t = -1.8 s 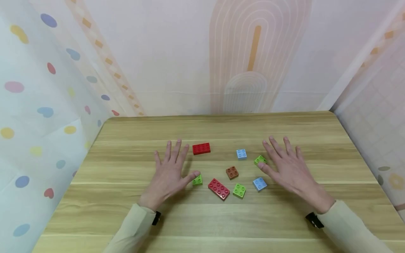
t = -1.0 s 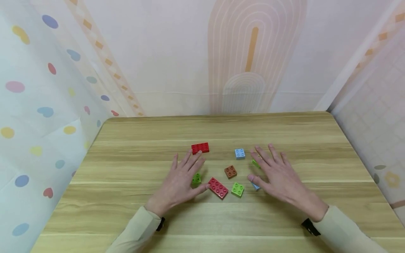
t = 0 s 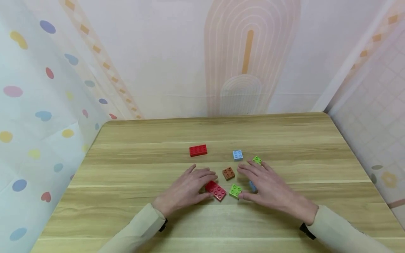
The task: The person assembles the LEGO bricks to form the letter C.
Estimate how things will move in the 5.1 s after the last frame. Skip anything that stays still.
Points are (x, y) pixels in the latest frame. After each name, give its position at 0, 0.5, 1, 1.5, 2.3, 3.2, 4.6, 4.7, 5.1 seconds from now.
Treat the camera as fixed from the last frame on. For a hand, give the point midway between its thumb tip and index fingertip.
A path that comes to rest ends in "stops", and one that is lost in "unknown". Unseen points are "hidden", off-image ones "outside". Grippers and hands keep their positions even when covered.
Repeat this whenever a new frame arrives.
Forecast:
right hand: (229, 181) (225, 191) (224, 192) (227, 187) (221, 187) stops

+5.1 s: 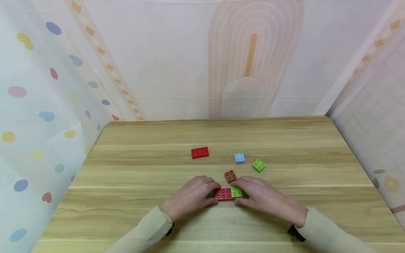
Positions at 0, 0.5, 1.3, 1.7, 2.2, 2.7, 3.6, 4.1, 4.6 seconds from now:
lime green 2x2 brick: hidden (196, 184) (196, 184) (196, 183) (204, 186) (209, 189) (216, 192) stops
left hand: (210, 193) (195, 186) (188, 184) (188, 182) (197, 185) (202, 189) (208, 192) stops

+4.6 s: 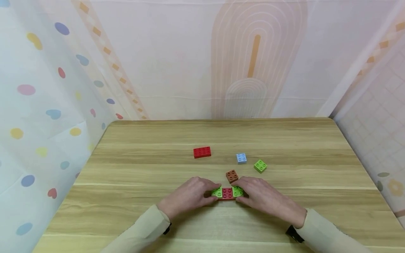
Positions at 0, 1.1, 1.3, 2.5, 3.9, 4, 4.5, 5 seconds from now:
brown 2x2 brick: (232, 176) (232, 176) (232, 176) (232, 176) (228, 172) (227, 171) (222, 170) (220, 174)
left hand: (210, 192) (212, 189) (211, 185) (222, 172) (220, 170) (219, 170) (214, 168) (212, 172)

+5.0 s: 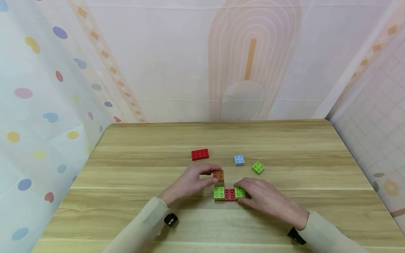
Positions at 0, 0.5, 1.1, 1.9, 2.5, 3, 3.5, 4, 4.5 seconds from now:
brown 2x2 brick: (218, 176) (218, 182) (218, 190) stops
left hand: (210, 174) (211, 181) (211, 188) stops
right hand: (226, 193) (226, 193) (226, 193) (226, 193) (226, 193) (226, 194) (227, 191) (239, 187) (244, 187)

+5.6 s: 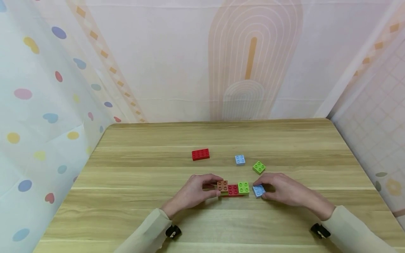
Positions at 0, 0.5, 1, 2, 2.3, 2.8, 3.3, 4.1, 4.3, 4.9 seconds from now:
light blue 2x2 brick: (259, 190) (260, 183) (255, 179) (237, 180) (232, 180) (227, 181) (224, 182) stops
right hand: (247, 190) (249, 183) (244, 177) (227, 179) (222, 180) (217, 182) (215, 183) (213, 185) stops

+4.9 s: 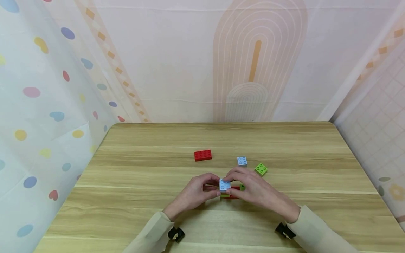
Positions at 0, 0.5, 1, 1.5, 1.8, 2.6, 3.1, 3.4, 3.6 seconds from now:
right hand: (215, 187) (215, 187) (216, 187) (215, 188) (215, 188) (215, 186) (222, 179) (228, 171) (229, 168)

